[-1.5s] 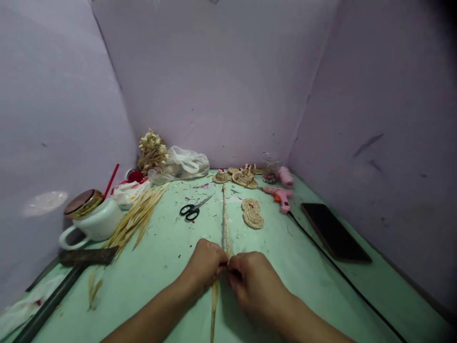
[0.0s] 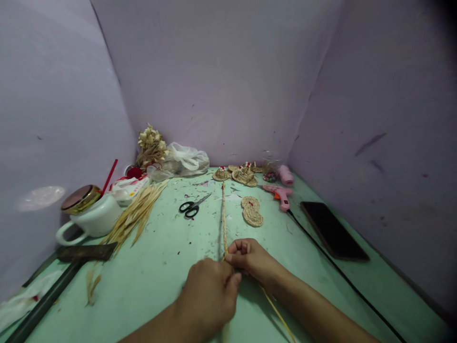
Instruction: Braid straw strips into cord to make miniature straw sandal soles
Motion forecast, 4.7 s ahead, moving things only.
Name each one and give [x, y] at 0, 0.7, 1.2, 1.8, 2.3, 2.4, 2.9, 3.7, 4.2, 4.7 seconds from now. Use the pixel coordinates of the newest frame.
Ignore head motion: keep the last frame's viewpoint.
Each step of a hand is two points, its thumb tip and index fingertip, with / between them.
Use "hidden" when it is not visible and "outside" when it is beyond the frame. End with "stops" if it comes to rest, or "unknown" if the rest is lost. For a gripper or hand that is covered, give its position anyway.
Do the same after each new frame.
left hand: [233, 270]/[229, 282] [224, 266]/[223, 271] [224, 265]/[223, 274] [226, 266]/[222, 272] [227, 275]/[224, 285] [225, 284]/[227, 282] [229, 260]/[229, 271] [222, 271]/[222, 277] [225, 271]/[224, 278] [227, 280]/[224, 298]
right hand: [223, 259]/[230, 257] [239, 264]/[233, 266] [232, 278]/[229, 290] [223, 261]/[228, 266] [225, 261]/[230, 263] [223, 262]/[228, 264] [226, 266]/[228, 259] [228, 287]/[229, 297] [225, 266]/[228, 271] [225, 266]/[228, 270]

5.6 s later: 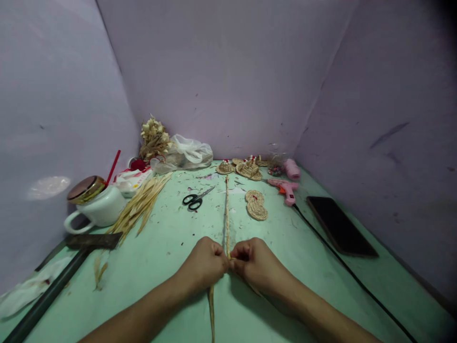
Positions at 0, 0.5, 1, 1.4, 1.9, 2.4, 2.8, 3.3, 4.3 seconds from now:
left hand: [223, 265]/[223, 271] [225, 267]/[221, 271] [229, 269]/[225, 273] [232, 269]/[225, 273] [229, 268]/[227, 276] [227, 278]/[224, 288] [231, 265]/[224, 282] [228, 271]/[226, 279] [225, 277]/[223, 278]
right hand: [234, 265]/[231, 269] [234, 285]/[232, 297] [241, 243]/[253, 251] [252, 228]/[249, 220] [233, 267]/[235, 276] [227, 265]/[228, 271] [221, 272]/[229, 277] [229, 271]/[234, 280] [226, 300]/[243, 315]

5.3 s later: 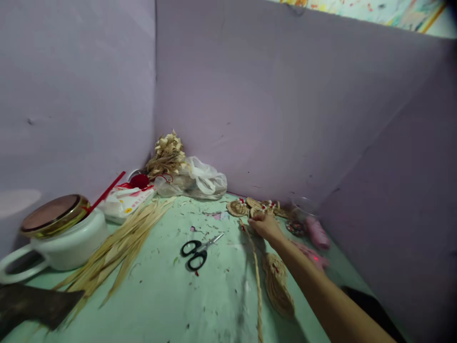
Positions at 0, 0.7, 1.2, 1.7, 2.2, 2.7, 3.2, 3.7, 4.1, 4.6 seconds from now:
braided straw cord: hidden [258, 276] [264, 295] [275, 329] [273, 316] [262, 302] [257, 302] [249, 303] [257, 306] [265, 298]
right hand: [249, 223]/[252, 226] [242, 219]/[242, 225] unknown

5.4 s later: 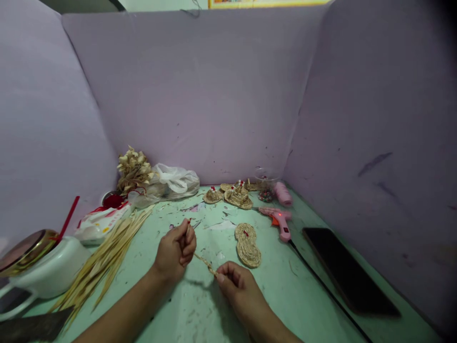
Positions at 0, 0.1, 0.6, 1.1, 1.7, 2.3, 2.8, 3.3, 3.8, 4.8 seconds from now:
braided straw cord: [210, 268] [210, 268] [202, 298] [210, 280] [219, 268] [211, 278] [215, 272] [220, 267] [211, 259] [222, 263]
left hand: [189, 218]/[190, 241] [184, 215]/[184, 250] [227, 278]/[219, 308] [210, 272]/[203, 281] [219, 277]/[221, 278] [201, 275]/[189, 285] [191, 231]/[191, 233] [195, 238]/[190, 249] [200, 251]/[208, 246] [220, 276]/[219, 291]
right hand: [214, 274]/[219, 283] [215, 276]/[218, 282] [218, 288]/[215, 302] [222, 287]/[215, 288] [218, 275]/[219, 280] [218, 280]/[220, 284] [216, 276]/[220, 283] [221, 266]/[212, 270] [219, 267]/[213, 271] [222, 272]/[220, 269]

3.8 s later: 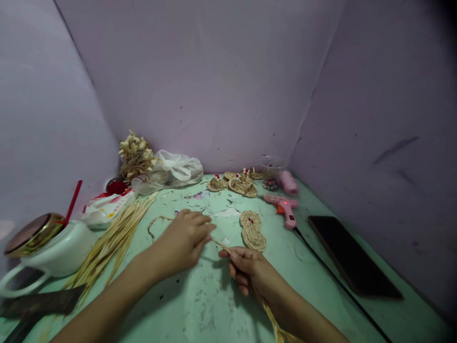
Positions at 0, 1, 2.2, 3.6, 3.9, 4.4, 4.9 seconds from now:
braided straw cord: [218, 243] [229, 248] [231, 259] [234, 234] [236, 232] [237, 237] [233, 245]
left hand: [207, 236]/[215, 232] [227, 259]/[226, 273] [224, 253]/[232, 250] [229, 249]/[234, 246] [229, 244]/[234, 246] [230, 253]/[229, 257] [229, 246]/[227, 248]
right hand: [227, 251]/[219, 255] [228, 256]/[227, 253] [229, 262]/[228, 256] [233, 243]/[230, 248] [236, 245]/[232, 247] [235, 248]/[231, 254] [235, 241]/[231, 245]

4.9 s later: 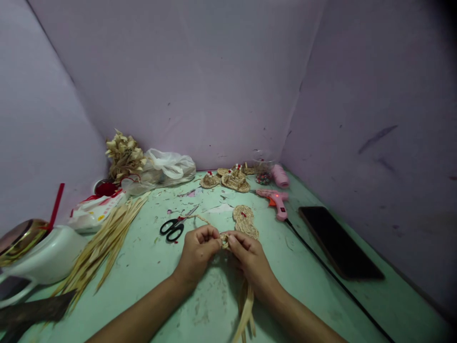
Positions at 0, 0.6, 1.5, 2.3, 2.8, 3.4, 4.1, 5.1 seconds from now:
braided straw cord: [225, 240] [218, 249] [207, 242] [219, 208] [213, 203] [209, 197] stops
left hand: [221, 241]/[219, 243] [217, 238]/[214, 242] [206, 213]/[207, 221] [209, 235]/[215, 232] [206, 198]/[207, 204] [203, 201]/[201, 213] [175, 177]/[161, 170] [214, 207]/[212, 208]
right hand: [226, 236]/[223, 240] [225, 245]/[216, 256] [214, 219]/[218, 228] [213, 192]/[214, 194] [214, 193]/[214, 200] [215, 201]/[215, 209] [214, 205]/[209, 204] [211, 209]/[208, 207]

